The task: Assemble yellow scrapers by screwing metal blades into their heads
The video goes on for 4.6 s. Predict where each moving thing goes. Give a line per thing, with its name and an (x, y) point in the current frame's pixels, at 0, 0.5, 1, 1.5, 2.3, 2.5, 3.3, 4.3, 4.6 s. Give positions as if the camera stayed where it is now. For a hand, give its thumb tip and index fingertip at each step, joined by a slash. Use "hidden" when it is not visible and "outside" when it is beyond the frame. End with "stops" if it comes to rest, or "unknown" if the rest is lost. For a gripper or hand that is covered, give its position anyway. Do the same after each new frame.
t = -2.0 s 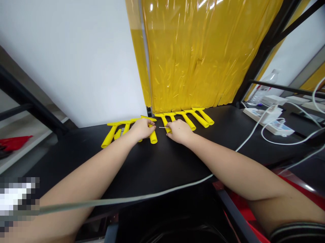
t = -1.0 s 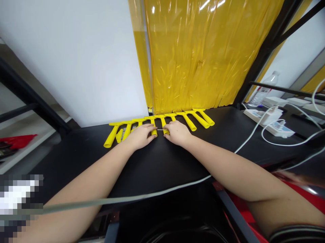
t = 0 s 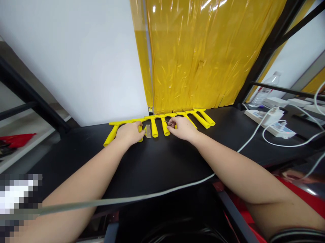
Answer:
yellow scraper: (140, 126) (134, 113) (167, 121) (182, 121) (180, 123) (181, 124) (185, 143) (183, 141) (173, 134)
small screwdriver: (172, 125) (173, 121) (172, 118) hidden hidden hidden hidden (176, 134) (173, 118)
metal blade: (148, 131) (148, 131) (148, 131) (149, 132) (146, 136) (148, 143) (161, 145) stops
yellow clamp plate: (145, 131) (145, 131) hidden hidden hidden (145, 146) (159, 149) stops
left hand: (144, 131)/(141, 126) (138, 122)/(134, 115) (162, 134)/(161, 131) (149, 129)/(148, 128) (147, 139)/(146, 140) (142, 146)/(146, 145) (154, 153)/(157, 148) (159, 155)/(160, 147) (172, 148)/(171, 134)
right hand: (170, 128)/(169, 127) (168, 124)/(168, 124) (160, 125)/(164, 123) (172, 119)/(177, 116) (170, 125)/(175, 122) (171, 127)/(175, 123) (189, 148)/(184, 147) (179, 146)/(179, 142) (167, 129)/(173, 125)

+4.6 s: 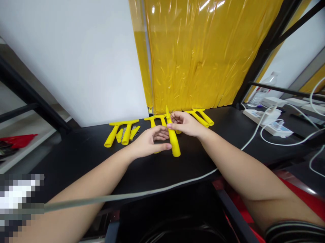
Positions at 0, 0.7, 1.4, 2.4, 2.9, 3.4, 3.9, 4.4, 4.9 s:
yellow scraper: (172, 134) (149, 121) (151, 125) (155, 136) (154, 135) (153, 133) (151, 127) (150, 128) (152, 131)
small screwdriver: (172, 118) (178, 144) (177, 150) stops
metal blade: (159, 145) (157, 145) (157, 145) (165, 142) (166, 141) (169, 143) (172, 143) (172, 143) (170, 143)
yellow clamp plate: (158, 150) (155, 150) (155, 150) (161, 148) (159, 147) (158, 141) (158, 140) (177, 133) (178, 138)
left hand: (171, 147)/(171, 134) (151, 125)/(152, 125) (154, 129)/(151, 131) (154, 154)/(151, 147) (154, 152)/(152, 144) (153, 148)/(152, 141) (156, 140)/(151, 136) (157, 133)/(152, 128) (157, 136)/(153, 133)
right hand: (166, 128)/(172, 125) (181, 144)/(181, 145) (169, 149)/(164, 149) (171, 147)/(173, 145) (167, 146)/(166, 144) (164, 143)/(160, 135) (164, 138)/(166, 136) (176, 136)/(176, 135) (174, 146)/(173, 143)

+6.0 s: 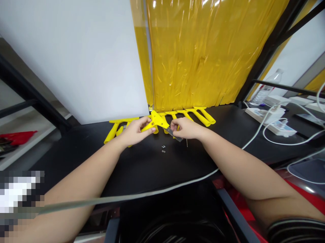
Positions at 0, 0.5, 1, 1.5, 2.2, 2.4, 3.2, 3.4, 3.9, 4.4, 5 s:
yellow scraper: (150, 126) (153, 127) (153, 125) (151, 122) (156, 126) (155, 125) (157, 130) (157, 130) (158, 130) (155, 127) (154, 126)
metal blade: (175, 134) (173, 118) (179, 119) (172, 117) (170, 121) (172, 112) (172, 128) (170, 128) (171, 127) (164, 125) (162, 125)
yellow clamp plate: hidden (183, 136) (183, 136) (183, 136) (183, 136) (183, 136) (183, 136) (183, 136) (183, 136) (183, 136) (172, 143)
left hand: (156, 130)/(152, 127) (155, 131)/(154, 126) (153, 129)/(155, 120) (155, 124)/(155, 118) (157, 130)/(160, 118) (155, 129)/(157, 117) (159, 133)/(161, 123) (160, 133)/(162, 123) (158, 134)/(168, 130) (154, 131)/(162, 125) (153, 131)/(160, 125)
right hand: (176, 134)/(173, 132) (173, 121)/(173, 118) (173, 119)/(180, 118) (171, 119)/(173, 112) (167, 123)/(172, 119) (171, 115)/(174, 113) (168, 124)/(173, 115) (166, 125)/(171, 117) (163, 123)/(170, 126) (173, 130)/(174, 131) (175, 146)/(171, 145)

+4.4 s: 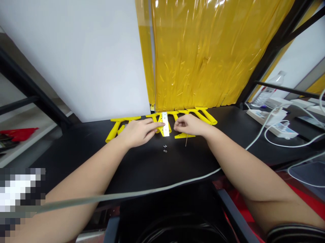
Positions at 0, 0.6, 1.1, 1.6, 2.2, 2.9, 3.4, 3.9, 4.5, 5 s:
small screwdriver: (186, 140) hidden hidden (178, 135) (181, 137) stops
metal blade: (166, 124) (164, 124) (161, 119) (160, 118) (166, 123) (170, 128) stops
yellow clamp plate: (184, 136) (174, 142) (173, 143) (168, 141) (173, 118) (169, 124) (168, 126) stops
left hand: (156, 130)/(164, 125) (155, 130)/(162, 124) (153, 126)/(159, 120) (152, 125)/(158, 119) (157, 130)/(164, 124) (159, 132)/(164, 126) (160, 133)/(165, 129) stops
right hand: (175, 130)/(175, 131) (176, 146)/(172, 144) (175, 145)/(168, 148) (170, 144)/(169, 144) (174, 118)/(171, 117) (165, 126)/(172, 122) (166, 127)/(172, 122) (169, 123)/(171, 122) (166, 125)/(171, 122) (166, 125)/(171, 123)

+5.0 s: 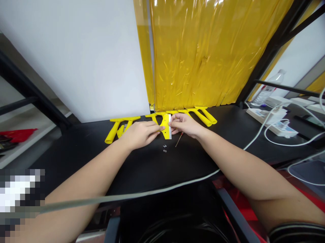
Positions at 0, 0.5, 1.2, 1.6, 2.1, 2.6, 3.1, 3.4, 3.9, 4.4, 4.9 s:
small screwdriver: (180, 138) (180, 138) (184, 130) (182, 133) (180, 138) (180, 137) (183, 132) (184, 130) (177, 144) (178, 142) (179, 140)
metal blade: (170, 127) (168, 125) (165, 122) (165, 121) (172, 130) (173, 131) (165, 123) (165, 124) (166, 122) stops
yellow clamp plate: (166, 127) (164, 125) (161, 122) (161, 122) (167, 129) (169, 130) (161, 123) (161, 124) (162, 124) (164, 124) (165, 123)
small metal nut: (164, 151) (164, 151) (164, 150) (164, 140) (169, 122) hidden hidden hidden hidden hidden hidden
small metal nut: (166, 151) (166, 151) (166, 151) (166, 151) (166, 151) (166, 151) (166, 151) (167, 149) (167, 134) (166, 130) hidden
left hand: (159, 133)/(164, 130) (157, 131)/(162, 128) (154, 128)/(158, 126) (154, 130)/(158, 127) (160, 134)/(164, 132) (161, 135)/(166, 133) (156, 130)/(159, 127) stops
right hand: (165, 125)/(170, 123) (169, 122)/(171, 124) (167, 152)/(163, 154) (166, 142)/(165, 144) (166, 124)/(172, 119) (165, 125)/(172, 117) (170, 149)/(168, 148) (170, 150)/(168, 152) (170, 139)/(168, 140) (166, 132)/(170, 125) (164, 131)/(170, 121)

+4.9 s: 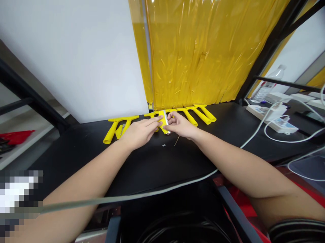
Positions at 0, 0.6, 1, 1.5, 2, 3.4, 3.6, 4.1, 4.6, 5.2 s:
yellow scraper: (160, 124) (155, 119) (150, 115) (143, 125) (148, 136) (146, 139) (145, 138) (142, 135) stops
small screwdriver: (178, 139) (179, 136) (181, 132) (183, 128) (180, 135) (181, 136) (178, 138) (169, 122) stops
metal blade: (167, 121) (164, 115) (157, 110) (152, 102) (157, 112) (158, 119) (157, 117) (150, 112) stops
yellow clamp plate: (163, 122) (159, 117) (154, 111) hidden hidden hidden hidden hidden hidden hidden
small screw: (165, 145) (165, 145) (165, 145) (165, 131) (166, 116) hidden hidden hidden hidden hidden
left hand: (156, 129)/(162, 125) (152, 125)/(159, 124) (149, 121)/(154, 119) (151, 115)/(144, 111) (155, 124)/(150, 119) (154, 128)/(148, 123) (154, 127)/(148, 122) (149, 123)/(142, 119) stops
right hand: (162, 130)/(168, 120) (166, 122)/(171, 118) (168, 147)/(163, 146) (165, 143)/(163, 147) (167, 119)/(166, 118) (186, 135)/(181, 136) (182, 136)/(181, 138) (171, 125)/(171, 122) (171, 126)/(172, 124) (171, 126)/(172, 125)

